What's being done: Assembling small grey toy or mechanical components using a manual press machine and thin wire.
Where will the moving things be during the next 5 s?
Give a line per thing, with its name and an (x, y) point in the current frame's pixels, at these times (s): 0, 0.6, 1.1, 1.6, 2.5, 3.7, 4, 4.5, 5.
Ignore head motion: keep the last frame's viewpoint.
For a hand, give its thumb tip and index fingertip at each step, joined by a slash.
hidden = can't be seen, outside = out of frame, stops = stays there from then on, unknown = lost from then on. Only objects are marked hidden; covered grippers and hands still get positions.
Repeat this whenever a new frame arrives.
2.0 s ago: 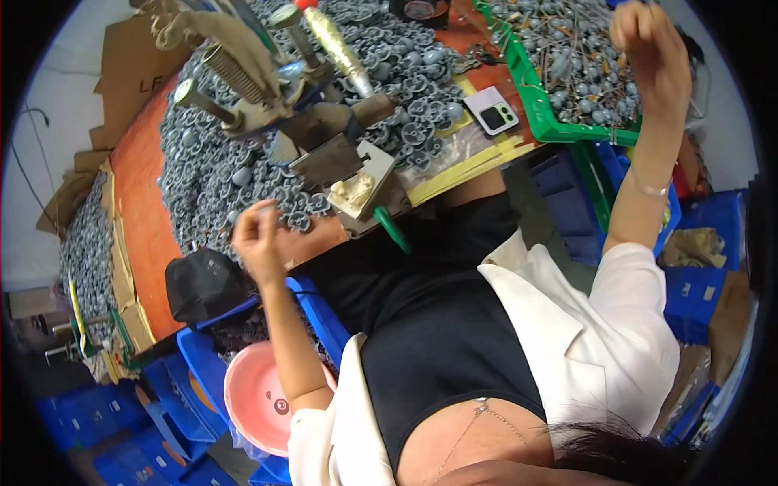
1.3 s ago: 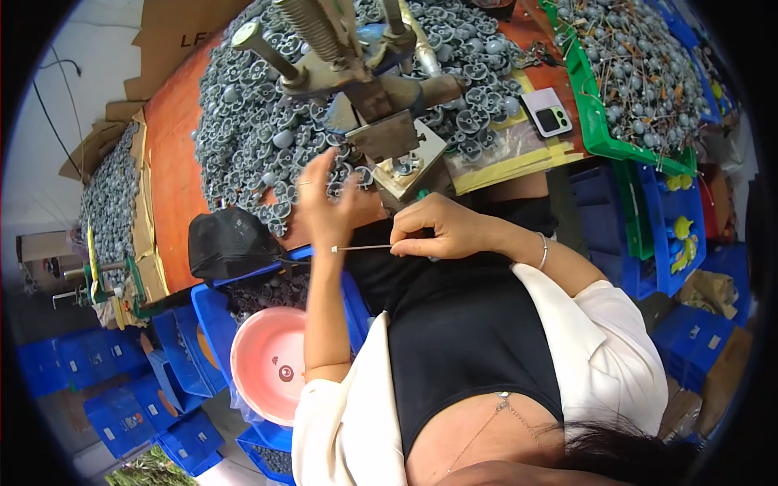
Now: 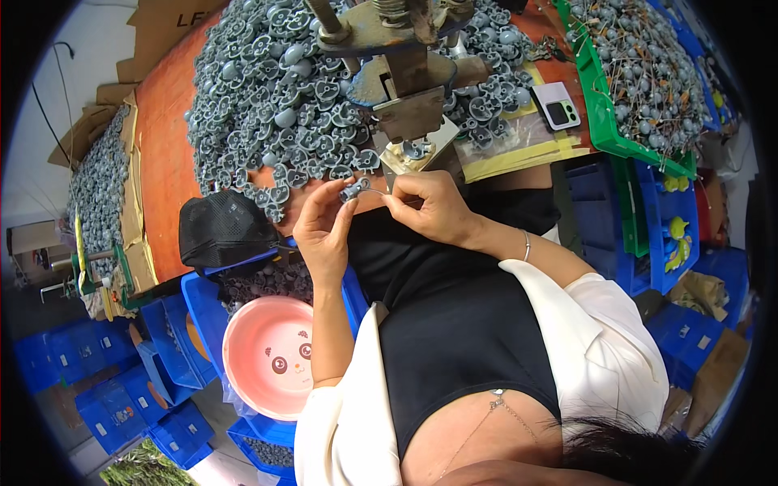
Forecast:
press lever with red knob: (449, 27) (449, 27) (449, 27) (449, 27) (437, 1) (452, 4) stops
thin wire with grey ball end: (378, 192) (384, 203) (439, 209) (429, 189) (419, 167) hidden hidden hidden hidden
thin wire with grey ball end: hidden hidden hidden hidden hidden hidden hidden (703, 92) (426, 262)
small grey plastic fitting: (354, 191) (372, 201) (413, 178) (407, 176) (406, 152) hidden hidden hidden hidden
left hand: (351, 200)/(342, 181) (368, 208)/(365, 184) (290, 203)/(293, 185) (412, 186)/(405, 168) (412, 158)/(408, 146) (142, 224)/(143, 207) (271, 173)/(268, 165) (287, 150)/(285, 140) (407, 156)/(407, 138)
right hand: (388, 200)/(404, 204) (390, 208)/(401, 213) (415, 172)/(415, 173) (418, 175)/(419, 158) outside (614, 40)/(611, 34) (631, 52)/(636, 53) unknown

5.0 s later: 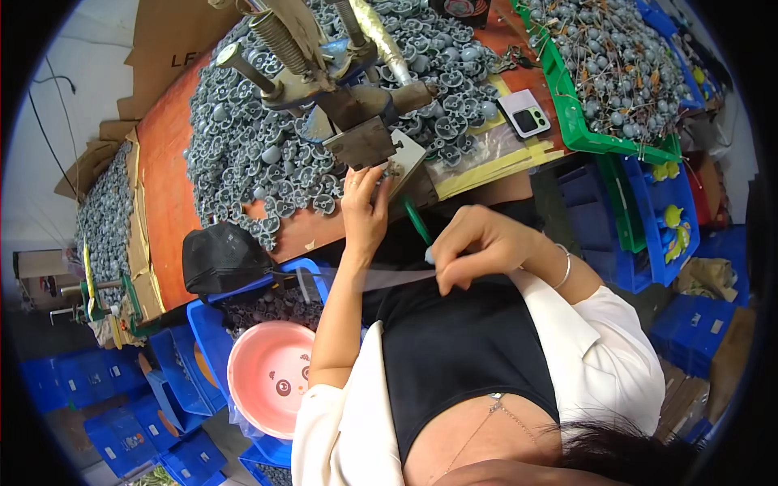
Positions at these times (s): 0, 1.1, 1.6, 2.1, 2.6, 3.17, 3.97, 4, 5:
thin wire with grey ball end: (395, 275) (379, 263) (364, 274) (374, 236) (387, 210) (390, 222) (419, 219) (426, 222) (403, 203)
small grey plastic fitting: hidden hidden hidden hidden (349, 199) (356, 203) (404, 210) (410, 213) (393, 212)
left hand: (385, 180)/(383, 163) (348, 170)/(347, 162) (343, 158)/(338, 148) (298, 156)/(298, 145) (352, 205)/(342, 187) (358, 211)/(347, 190) (403, 229)/(403, 209) (396, 226)/(395, 207) (400, 220)/(390, 203)
right hand: (450, 281)/(455, 287) (440, 271)/(430, 278) (426, 277)/(420, 284) (426, 268)/(414, 277) (411, 225)/(427, 232) (419, 236)/(437, 241) (416, 204)/(414, 213) (416, 199)/(414, 206) (399, 207)/(398, 198)

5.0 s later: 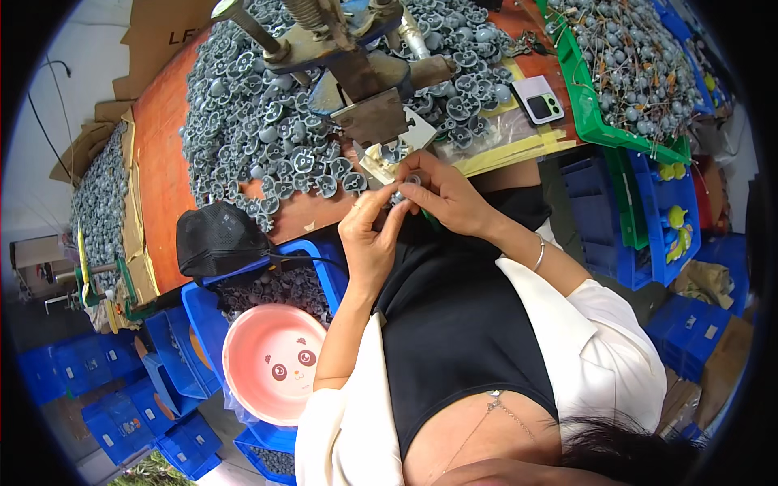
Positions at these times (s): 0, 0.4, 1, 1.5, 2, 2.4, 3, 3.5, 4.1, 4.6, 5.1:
press lever with red knob: (411, 33) (411, 33) (444, 97) (480, 190) outside stops
pink panda basin: (278, 364) (278, 364) (278, 364) (278, 364) (278, 364) (278, 364) (278, 364) (280, 363) (277, 345) (274, 324) (274, 324)
thin wire with grey ball end: (410, 185) (396, 171) (402, 173) (413, 164) (347, 258) (196, 251) (137, 238) hidden hidden hidden hidden
grey plastic dome shell: (391, 153) (391, 153) (391, 153) (341, 214) (294, 277) (170, 248) (130, 252) hidden hidden hidden hidden
small grey plastic fitting: (399, 194) (384, 160) hidden hidden hidden hidden hidden hidden hidden hidden hidden
left hand: (406, 202)/(396, 184) (388, 166)/(377, 153) (394, 165)/(390, 153) (394, 163)/(388, 152) (264, 286)/(278, 284) (160, 280)/(170, 262) (122, 267)/(125, 254) (252, 327)/(228, 343) (279, 300)/(274, 305) (264, 220)/(253, 210) (292, 80)/(269, 69)
right hand: (405, 189)/(404, 179) (404, 166)/(411, 164) (447, 11)/(430, 18) (454, 233)/(487, 225) (472, 106)/(464, 104) (533, 86)/(529, 83) (593, 69)/(597, 77) (595, 71)/(599, 80) (591, 74)/(596, 81) (656, 56)/(650, 54) (661, 19)/(654, 20)

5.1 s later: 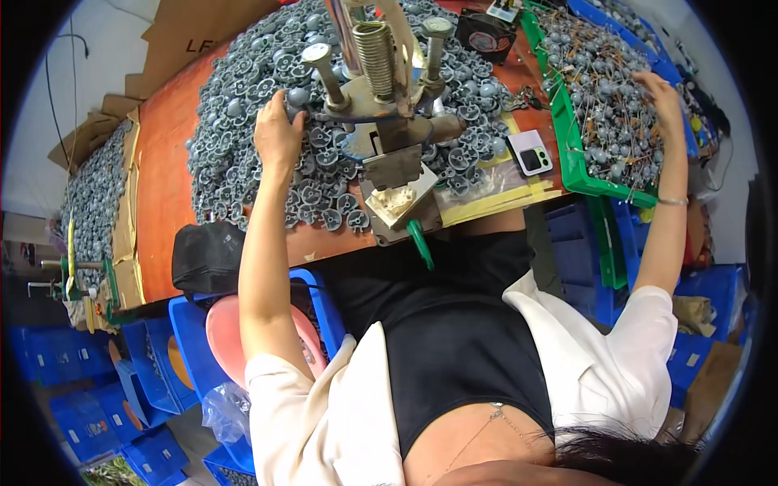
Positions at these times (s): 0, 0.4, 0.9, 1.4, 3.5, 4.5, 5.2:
thin wire with grey ball end: hidden hidden (468, 291) (409, 273) (400, 243) (423, 254) (403, 210)
grey plastic dome shell: (297, 97) (296, 151) (368, 193) (397, 193) stops
small grey plastic fitting: hidden hidden hidden hidden (377, 231) (403, 237) (391, 197)
left hand: (307, 112)/(286, 97) (300, 158)/(291, 142) (365, 194)/(363, 187) (405, 199)/(389, 189) (372, 242)/(365, 222) (385, 237)/(380, 216) (390, 204)/(387, 191)

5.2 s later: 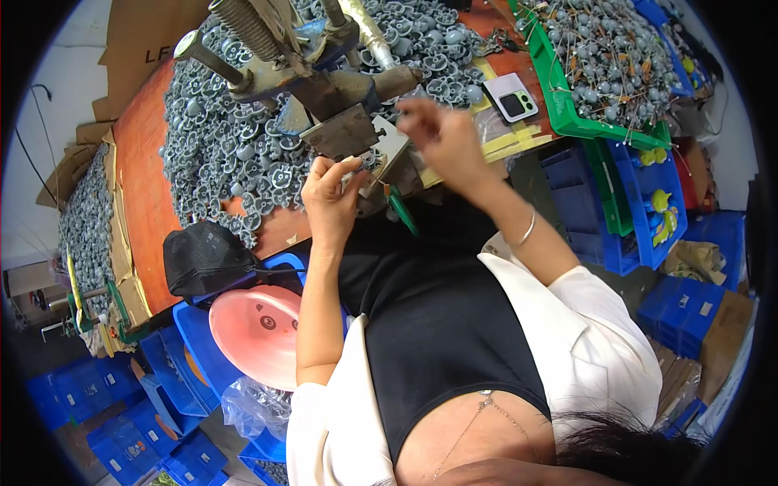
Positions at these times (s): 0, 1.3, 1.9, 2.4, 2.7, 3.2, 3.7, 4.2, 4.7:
press lever with red knob: (366, 29) (442, 185) (366, 25) stops
thin wire with grey ball end: (378, 177) hidden (331, 282) hidden hidden hidden hidden hidden hidden
thin wire with grey ball end: hidden hidden hidden hidden (622, 101) (422, 227) (390, 245) (390, 227) (403, 222)
grey plastic dome shell: (368, 159) hidden (299, 324) hidden hidden hidden hidden hidden hidden
grey plastic dome shell: hidden hidden hidden hidden hidden (354, 144) (367, 159) stops
left hand: (363, 173)/(357, 160) (358, 171)/(354, 163) (271, 327)/(281, 320) (235, 297)/(228, 292) (287, 136)/(266, 129) (365, 175)/(356, 159) (367, 171)/(369, 149) (271, 122)/(263, 121) (264, 121)/(260, 120)
right hand: (402, 121)/(400, 104) (416, 210)/(443, 213) (535, 64)/(556, 54) (571, 56)/(566, 63) (667, 81)/(640, 71) (448, 253)/(449, 255) (423, 280)/(418, 283) (436, 248)/(450, 260) (439, 239)/(450, 249)

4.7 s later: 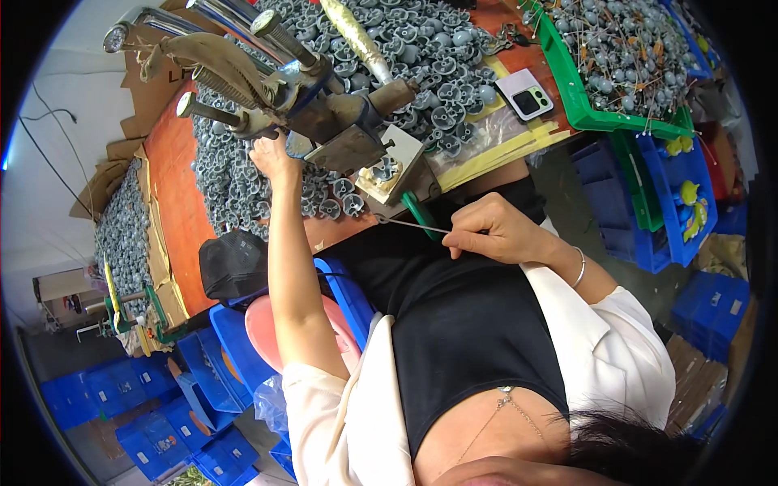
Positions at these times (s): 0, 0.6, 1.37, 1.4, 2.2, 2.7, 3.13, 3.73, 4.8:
press lever with red knob: (355, 38) (355, 38) (355, 38) (355, 38) (355, 38) (355, 38) (355, 38) (355, 38) (435, 195)
thin wire with grey ball end: (417, 226) (394, 207) (407, 201) (407, 201) (443, 228) (431, 214) (417, 212) (396, 179) hidden
small grey plastic fitting: hidden (345, 195) (379, 192) (381, 194) (427, 190) (406, 204) (399, 210) (385, 172) hidden
left hand: (290, 132)/(286, 132) (348, 187)/(341, 182) (376, 200)/(375, 183) (377, 201)/(375, 184) (362, 215)/(353, 184) (340, 234)/(331, 203) (390, 221)/(369, 202) (382, 178)/(373, 167) (372, 186)/(364, 179)
right hand: (451, 241)/(463, 250) (431, 210)/(433, 213) (429, 216)/(446, 216) (430, 218)/(445, 218) (431, 187)/(426, 192) (417, 201)/(406, 197) (414, 208)/(407, 197) (398, 182)/(393, 163) (433, 207)/(453, 192)

